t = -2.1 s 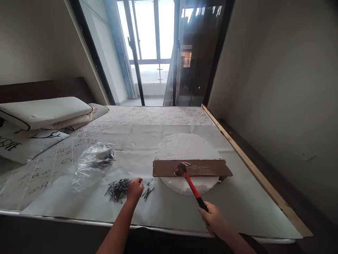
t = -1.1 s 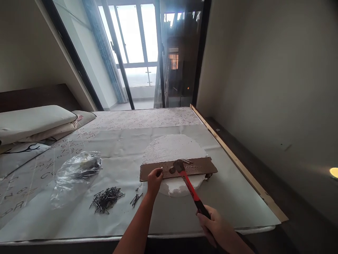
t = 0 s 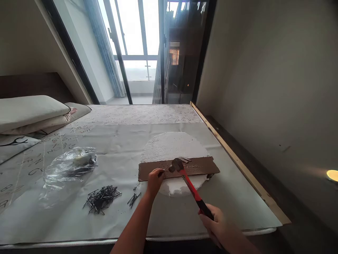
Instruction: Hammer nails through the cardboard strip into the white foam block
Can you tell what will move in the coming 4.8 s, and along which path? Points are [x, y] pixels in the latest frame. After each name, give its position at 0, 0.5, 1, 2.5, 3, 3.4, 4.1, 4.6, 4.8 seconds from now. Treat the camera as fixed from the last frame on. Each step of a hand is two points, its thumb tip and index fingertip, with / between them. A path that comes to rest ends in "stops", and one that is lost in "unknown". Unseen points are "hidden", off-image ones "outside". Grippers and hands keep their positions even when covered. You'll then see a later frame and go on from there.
claw hammer with red and black handle: [192, 189] [186, 186] [181, 189] [189, 195] [195, 191] [200, 189] [196, 191] [191, 187] [190, 188]
small metal nail: hidden hidden hidden [131, 201] [154, 175] [167, 170] [169, 171] [168, 172] [169, 174]
left hand: [164, 173]/[166, 172] [165, 175]/[168, 174] [165, 175]/[167, 175] [130, 203]/[132, 204] [155, 179]/[155, 179] [168, 172]/[169, 171] [168, 174]/[170, 173] stops
right hand: [197, 214]/[201, 220] [192, 210]/[195, 215] [190, 207]/[194, 213] [194, 215]/[193, 220] [199, 212]/[197, 216] [205, 211]/[200, 214] [201, 213]/[201, 220] [195, 210]/[203, 218] [195, 209]/[202, 217]

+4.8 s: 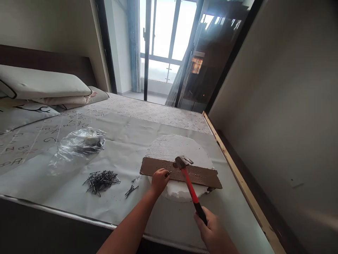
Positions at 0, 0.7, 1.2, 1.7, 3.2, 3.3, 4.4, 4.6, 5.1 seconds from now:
claw hammer with red and black handle: [192, 190] [191, 187] [185, 192] [196, 196] [199, 196] [200, 196] [193, 192] [200, 188] [188, 193]
small metal nail: hidden hidden hidden [130, 189] [174, 168] [174, 169] [173, 170] [173, 171] [171, 173]
left hand: [168, 174]/[171, 174] [168, 174]/[171, 175] [133, 172]/[135, 167] [130, 190]/[131, 192] [174, 171]/[176, 172] [174, 171]/[176, 172] [173, 173]/[175, 173] [172, 174]/[175, 174] [172, 175]/[174, 177]
right hand: [193, 212]/[198, 222] [191, 210]/[196, 218] [189, 214]/[193, 220] [197, 214]/[195, 219] [201, 213]/[198, 219] [201, 213]/[198, 218] [198, 213]/[204, 224] [200, 211]/[205, 221] [194, 214]/[200, 222]

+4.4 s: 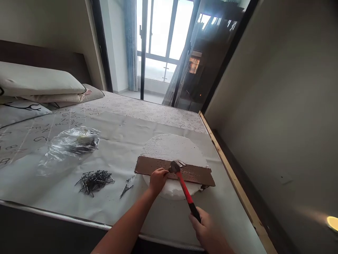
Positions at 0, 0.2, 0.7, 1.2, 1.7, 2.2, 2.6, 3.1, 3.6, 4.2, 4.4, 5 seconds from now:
claw hammer with red and black handle: [186, 193] [193, 189] [182, 194] [182, 195] [191, 197] [194, 194] [196, 195] [197, 194] [197, 194] [194, 189] stops
small metal nail: hidden hidden hidden hidden hidden [125, 186] [156, 171] [174, 169] [175, 171] [173, 173] stops
left hand: [168, 174]/[170, 174] [167, 175]/[169, 175] [166, 176]/[169, 178] [132, 174]/[136, 170] [124, 193]/[123, 195] [122, 188]/[122, 189] [155, 173]/[156, 173] [175, 170]/[175, 171] [174, 173]/[176, 173] [173, 174]/[175, 175] stops
right hand: [190, 214]/[196, 225] [192, 212]/[197, 221] [187, 214]/[192, 223] [183, 218]/[187, 227] [192, 213]/[187, 219] [195, 211]/[190, 216] [196, 211]/[192, 215] [198, 210]/[194, 215] [198, 215]/[199, 224] [196, 212]/[201, 221] [196, 212]/[200, 221] [194, 214]/[197, 223]

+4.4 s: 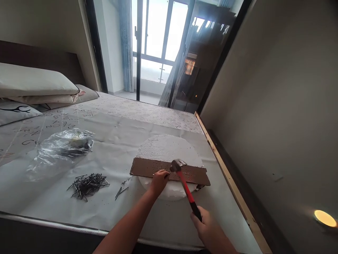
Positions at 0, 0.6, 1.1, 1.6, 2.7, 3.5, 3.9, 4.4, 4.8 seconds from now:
claw hammer with red and black handle: [187, 191] [187, 190] [184, 195] [189, 199] [201, 201] [197, 201] [197, 195] [189, 196] [187, 197]
small metal nail: hidden hidden hidden [120, 191] [173, 169] [173, 173] [173, 173] stops
left hand: [169, 176]/[171, 177] [167, 176]/[171, 178] [124, 179]/[128, 174] [118, 195]/[118, 196] [173, 172]/[175, 172] [173, 175]/[175, 174] [172, 176]/[175, 176] [171, 177]/[173, 178] [168, 175]/[172, 173]
right hand: [191, 213]/[196, 222] [189, 215]/[193, 224] [186, 217]/[191, 226] [191, 217]/[186, 224] [204, 221]/[196, 226] [199, 223]/[196, 231] [198, 215]/[200, 225] [193, 216]/[196, 225] [191, 218]/[195, 226]

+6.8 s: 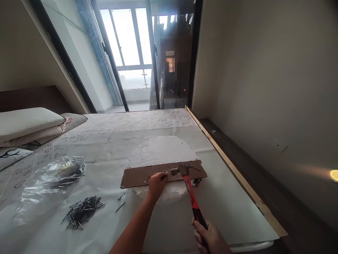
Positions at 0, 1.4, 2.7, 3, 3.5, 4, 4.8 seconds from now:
claw hammer with red and black handle: [192, 197] [183, 193] [184, 199] [190, 201] [198, 199] [198, 201] [190, 198]
small metal nail: hidden hidden [118, 211] [120, 203] [160, 178] [169, 175] [169, 175]
left hand: [166, 178]/[168, 177] [166, 180]/[169, 181] [114, 212]/[118, 209] [118, 211]/[121, 215] [160, 181]/[161, 181] [169, 176]/[170, 176] [168, 179]/[171, 179]
right hand: [194, 220]/[192, 225] [188, 219]/[197, 228] [183, 224]/[190, 234] [191, 227]/[192, 232] [199, 220]/[198, 226] [201, 225]/[200, 232] [193, 224]/[198, 232]

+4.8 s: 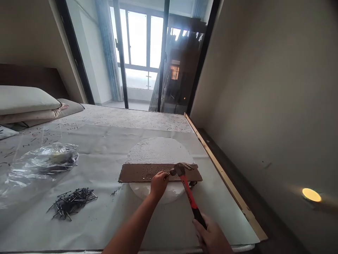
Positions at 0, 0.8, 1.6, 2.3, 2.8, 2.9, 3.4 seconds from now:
claw hammer with red and black handle: [190, 195] [187, 191] [186, 192] [150, 219] [144, 218] [145, 217] [149, 209]
left hand: [167, 177]/[170, 178] [167, 178]/[169, 180] [148, 172]/[152, 168] [100, 187]/[106, 179] [137, 182]/[141, 182] [139, 181]/[142, 182] [143, 173]/[145, 177]
right hand: [192, 218]/[195, 227] [190, 212]/[194, 221] [184, 211]/[188, 220] [169, 241]/[170, 239] [158, 225]/[158, 220] [158, 226]/[158, 219] [157, 220]/[161, 212]

